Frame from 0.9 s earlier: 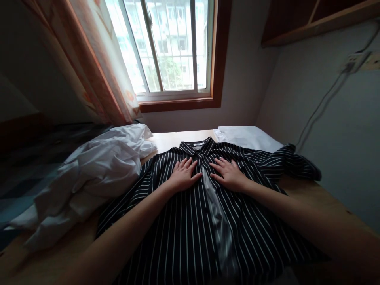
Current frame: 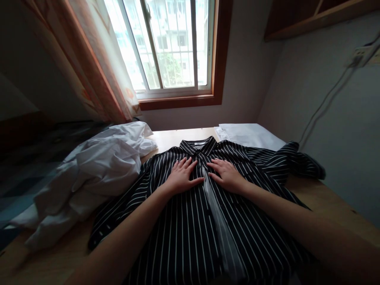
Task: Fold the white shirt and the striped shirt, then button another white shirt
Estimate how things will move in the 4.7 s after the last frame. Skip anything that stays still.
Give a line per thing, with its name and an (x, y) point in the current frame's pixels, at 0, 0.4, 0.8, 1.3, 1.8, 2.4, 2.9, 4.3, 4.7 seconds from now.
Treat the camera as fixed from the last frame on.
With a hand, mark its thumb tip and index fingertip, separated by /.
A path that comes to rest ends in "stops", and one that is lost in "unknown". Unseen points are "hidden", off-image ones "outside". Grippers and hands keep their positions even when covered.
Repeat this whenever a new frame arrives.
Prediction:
left hand: (205, 179)/(197, 162) (206, 181)/(199, 163) (205, 181)/(199, 163) (200, 168)/(200, 166) (202, 169)/(199, 169) (203, 167)/(200, 168) (201, 165)/(201, 167) stops
right hand: (210, 174)/(207, 165) (214, 175)/(210, 166) (206, 168)/(208, 165) (209, 169)/(208, 166) (212, 166)/(208, 166) (210, 157)/(209, 157) (206, 164)/(205, 165) (206, 167)/(203, 165) (206, 168)/(203, 166)

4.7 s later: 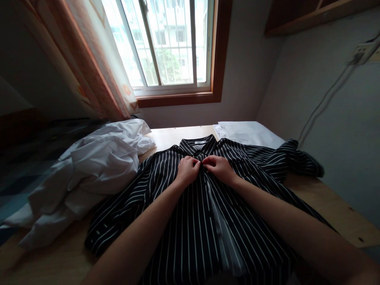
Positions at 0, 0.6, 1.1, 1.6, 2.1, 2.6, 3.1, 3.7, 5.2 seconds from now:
left hand: (199, 162)/(200, 164) (199, 160)/(200, 165) (200, 163)/(201, 164) (199, 163)/(200, 164) (201, 164)/(200, 164) (194, 161)/(199, 155) (200, 167)/(200, 158) (199, 166)/(199, 159) (195, 163)/(199, 155)
right hand: (204, 166)/(201, 164) (205, 164)/(202, 164) (204, 165)/(202, 164) (203, 162)/(205, 167) (204, 161)/(205, 165) (210, 154)/(208, 157) (220, 162)/(219, 155) (217, 162)/(215, 156) (214, 165)/(210, 161)

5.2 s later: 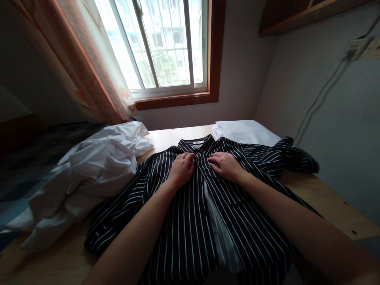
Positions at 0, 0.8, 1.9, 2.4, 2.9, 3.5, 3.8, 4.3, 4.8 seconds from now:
left hand: (192, 163)/(196, 155) (190, 165)/(197, 162) (181, 158)/(177, 153) (180, 158)/(176, 153) (181, 155)/(177, 150) (178, 152)/(174, 146) (185, 156)/(187, 149) (192, 155)/(191, 150) (186, 153)/(190, 147)
right hand: (211, 165)/(208, 161) (234, 148)/(231, 143) (256, 143)/(257, 141) (212, 160)/(212, 153) (206, 160)/(208, 151) (203, 154)/(204, 146) stops

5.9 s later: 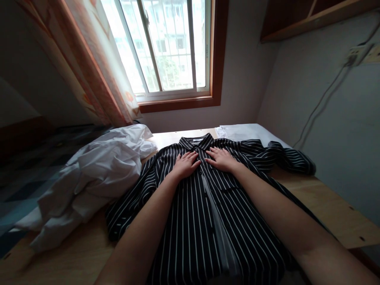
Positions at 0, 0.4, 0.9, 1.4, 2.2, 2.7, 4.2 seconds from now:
left hand: (200, 161)/(198, 154) (202, 163)/(199, 154) (204, 174)/(202, 164) (205, 179)/(201, 165) (203, 180)/(200, 165) (207, 180)/(201, 164) (199, 176)/(199, 174)
right hand: (205, 159)/(206, 151) (206, 163)/(204, 164) (205, 174)/(207, 172) (205, 179)/(208, 176) (205, 179)/(209, 175) (209, 178)/(211, 178) (205, 174)/(201, 174)

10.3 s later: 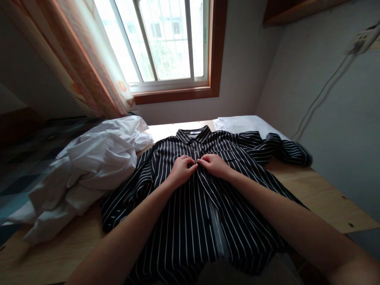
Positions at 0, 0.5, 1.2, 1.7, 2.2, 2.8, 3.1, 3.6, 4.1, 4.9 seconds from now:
left hand: (197, 165)/(196, 166) (195, 169)/(193, 161) (193, 159)/(190, 151) (192, 152)/(190, 146) (192, 151)/(190, 147) (192, 161)/(191, 159) (192, 160)/(189, 153) (192, 159)/(192, 153) (194, 159)/(196, 159) (195, 160)/(194, 160)
right hand: (198, 161)/(200, 168) (206, 161)/(204, 160) (200, 161)/(200, 151) unknown

